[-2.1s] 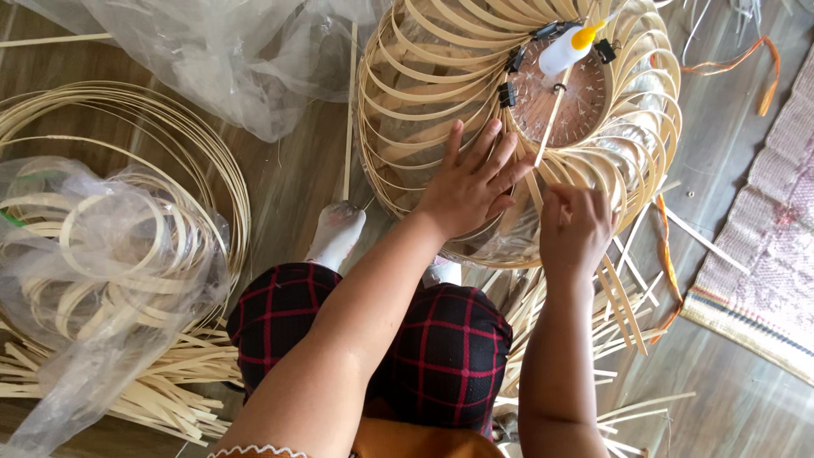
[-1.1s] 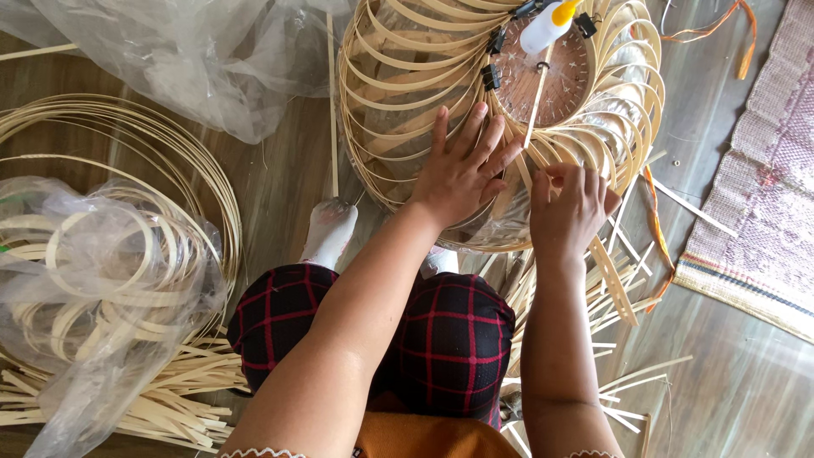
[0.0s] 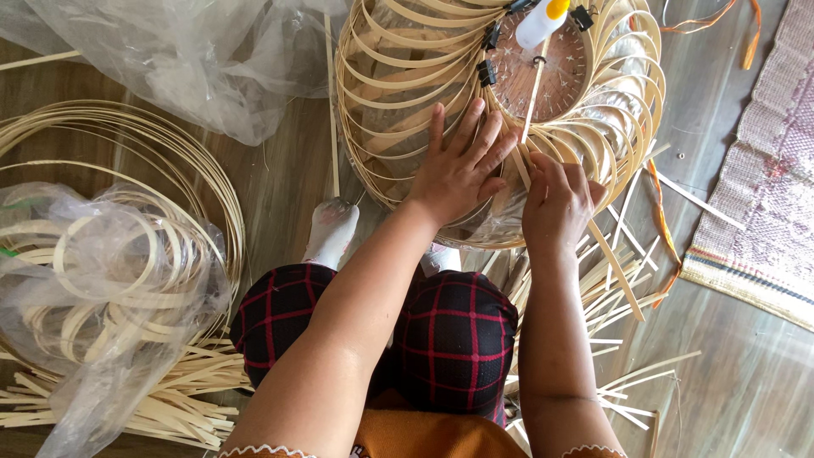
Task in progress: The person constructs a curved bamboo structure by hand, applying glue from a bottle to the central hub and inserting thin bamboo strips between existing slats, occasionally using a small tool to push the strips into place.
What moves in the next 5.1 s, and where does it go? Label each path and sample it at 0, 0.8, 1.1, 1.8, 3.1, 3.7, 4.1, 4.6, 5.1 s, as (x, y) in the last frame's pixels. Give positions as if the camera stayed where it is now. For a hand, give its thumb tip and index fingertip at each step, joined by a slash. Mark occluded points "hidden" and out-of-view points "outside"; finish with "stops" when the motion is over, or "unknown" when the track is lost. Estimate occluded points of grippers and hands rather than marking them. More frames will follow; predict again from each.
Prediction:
white glue bottle with yellow nozzle: (541, 22) (541, 22) (541, 22) (541, 22) (605, 110) (599, 162) (581, 143) (582, 140) (588, 146)
left hand: (508, 183)/(516, 129) (508, 180)/(519, 132) (506, 180)/(516, 132) (509, 183)/(520, 135) (510, 180)/(524, 132) (520, 189)/(532, 142) stops
right hand: (539, 171)/(535, 158) (533, 175)/(534, 171) (541, 167)/(542, 166) (554, 158)/(557, 160) (591, 129)/(601, 107) (582, 162)/(606, 149) (566, 133)/(591, 130) (567, 132)/(592, 132) (575, 137)/(597, 139)

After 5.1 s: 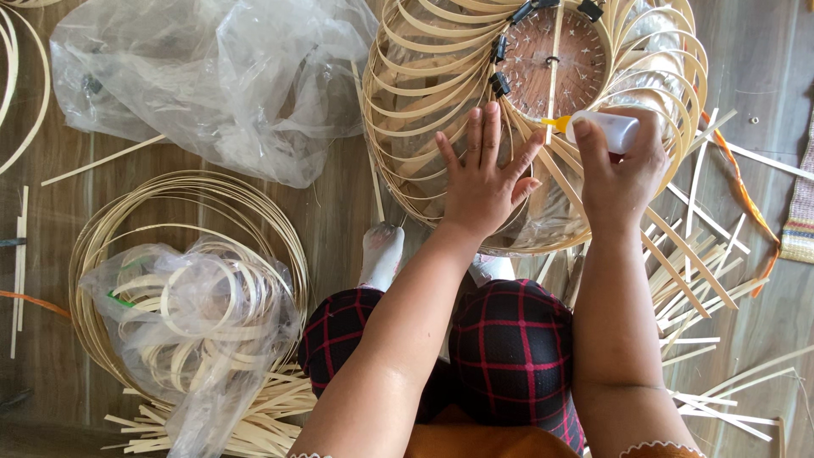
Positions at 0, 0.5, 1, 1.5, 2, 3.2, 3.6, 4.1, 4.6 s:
white glue bottle with yellow nozzle: (598, 130) (608, 133) (612, 136) (621, 68) (535, 28) (524, 21) stops
black binder clip: (590, 10) (590, 10) (590, 10) (590, 10) hidden outside (525, 99) (517, 104) (515, 108)
left hand: (539, 180)/(541, 131) (539, 180)/(540, 131) (539, 180)/(540, 132) (536, 178)/(539, 129) (532, 176)/(540, 124) (527, 169)/(532, 120) stops
right hand: (581, 123)/(607, 121) (590, 126)/(614, 124) (600, 128)/(622, 133) (614, 77)/(619, 51) (524, 47)/(560, 5) outside (534, 88)/(543, 82) (517, 87)/(524, 85) (535, 100)/(542, 79)

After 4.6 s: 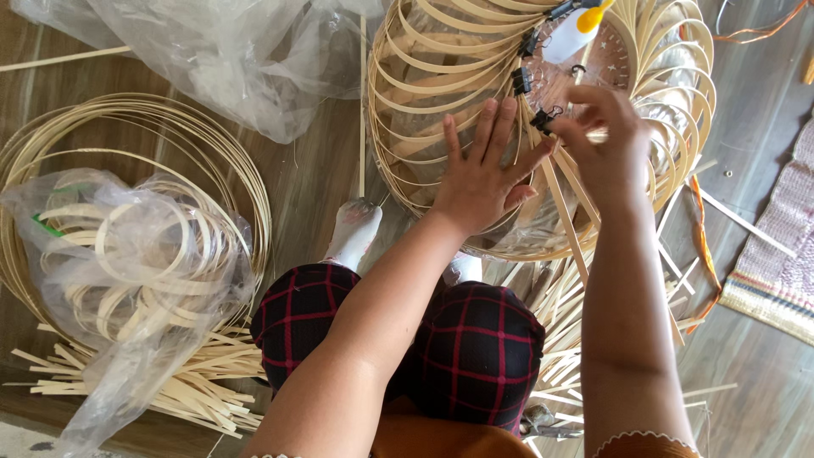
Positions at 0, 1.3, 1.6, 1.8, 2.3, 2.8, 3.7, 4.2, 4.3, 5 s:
round curved bamboo slat structure: (541, 97) (541, 97) (549, 110) (555, 124) (596, 176) (576, 164) (603, 122) (610, 126) (608, 122) (578, 186)
wooden-handled knife tool: hidden hidden hidden hidden (523, 361) (538, 327) (624, 368) (639, 372) (636, 371) (603, 331)
left hand: (537, 189)/(552, 140) (538, 192)/(551, 152) (531, 194)/(552, 149) (532, 194)/(551, 140) (532, 185)/(548, 134) (469, 148)/(450, 99) (450, 156)/(441, 173) (445, 135)/(417, 118) (448, 138)/(419, 115) (444, 158)/(432, 137)
right hand: (564, 124)/(577, 105) (638, 323)/(624, 321) (523, 277)/(512, 269) (529, 268)/(521, 263) (557, 309)/(557, 310) (527, 320)/(542, 320) (582, 337)/(585, 322) (593, 334)/(600, 322) (591, 330)/(599, 319) (565, 303)/(575, 296)

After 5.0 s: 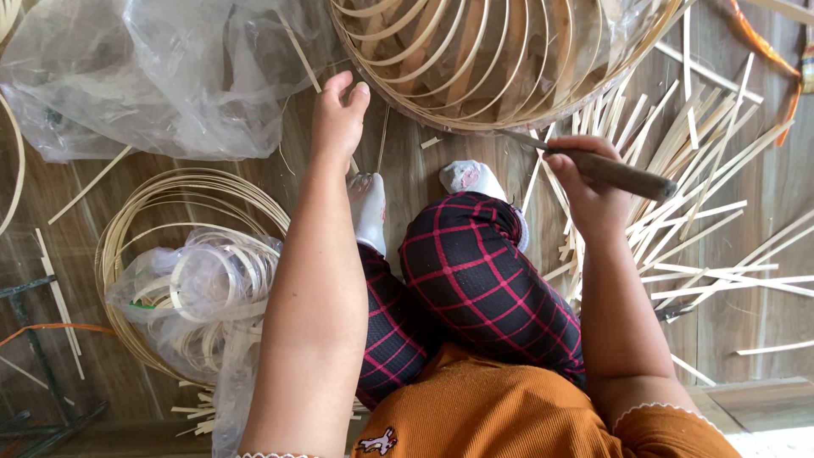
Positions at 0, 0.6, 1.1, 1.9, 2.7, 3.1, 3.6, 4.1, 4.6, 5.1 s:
wooden-handled knife tool: (595, 165) (592, 143) (545, 127) (517, 125) (529, 91) (523, 82) (527, 84) (560, 105) (586, 110) (640, 115)
left hand: (364, 86)/(347, 74) (378, 88)/(362, 72) (418, 69)/(414, 56) (555, 129)/(568, 128) (545, 59)/(561, 55) (536, 51)/(551, 42) (538, 49)/(553, 42) (598, 91)/(616, 81) (619, 142)/(634, 63) (464, 38)/(464, 18)
right hand: (551, 159)/(559, 146) (540, 143)/(551, 130) (500, 129)/(510, 120) (676, 43)/outside (556, 127)/(556, 129) (554, 100)/(559, 98) (552, 100)/(555, 98) (549, 103)/(551, 98) (523, 109)/(542, 91) (579, 107)/(587, 101)

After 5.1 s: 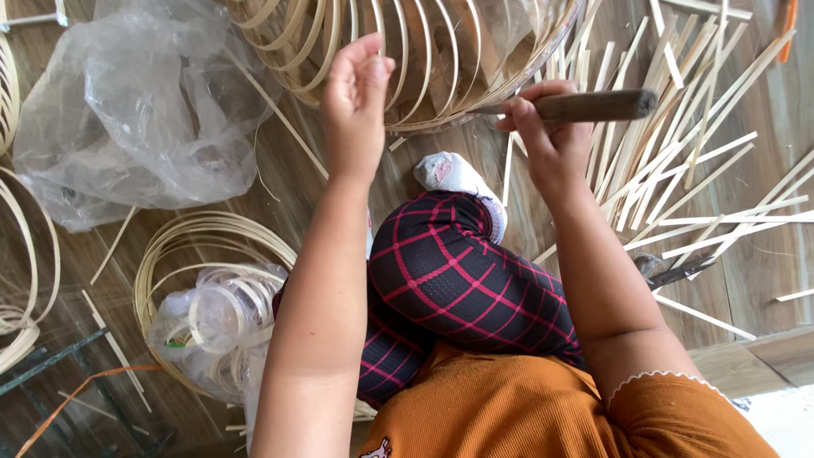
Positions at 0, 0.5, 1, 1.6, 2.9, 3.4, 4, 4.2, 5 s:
wooden-handled knife tool: (575, 107) (525, 102) (493, 129) (509, 140) (488, 117) (482, 118) (466, 101) (463, 101) (459, 101)
left hand: (378, 62)/(377, 38) (406, 69)/(406, 46) (539, 126)/(559, 125) (519, 158)/(561, 137) (511, 94)/(542, 82) (505, 93)/(536, 75) (496, 68)/(518, 46) (491, 67)/(515, 45) (489, 62)/(511, 48)
right hand: (519, 103)/(526, 94) (479, 112)/(489, 103) (472, 108)/(471, 86) outside (527, 95)/(522, 86) (533, 88)/(530, 87) (516, 84)/(518, 78) (512, 86)/(516, 80) (503, 87)/(508, 80)

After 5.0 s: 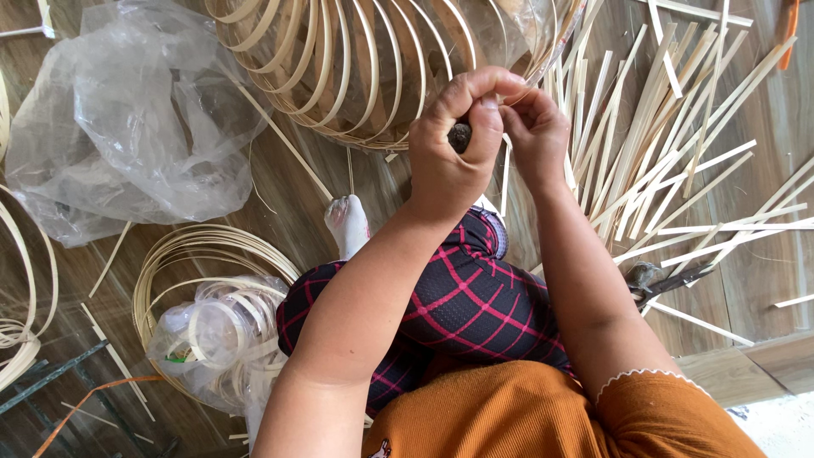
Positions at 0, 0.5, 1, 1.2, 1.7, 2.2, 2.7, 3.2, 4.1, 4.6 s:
wooden-handled knife tool: (459, 135) (455, 130) (470, 138) (488, 150) (498, 159) (626, 73) (561, 88) (521, 99) (500, 150) (502, 150)
left hand: (487, 97)/(509, 85) (482, 100)/(505, 85) (500, 107)/(529, 92) (521, 123)/(550, 117) (565, 161)/(579, 110) (481, 84)/(483, 49) (482, 86)/(487, 52) (522, 118)/(537, 65) (535, 154)/(566, 146) (535, 148)/(566, 141)
right hand: (500, 107)/(505, 100) (498, 108)/(501, 102) (504, 106)/(508, 95) (513, 105)/(514, 90) (475, 149)/(481, 102) (573, 69)/(572, 68) (512, 91)/(525, 82) (502, 118)/(493, 103) outside outside

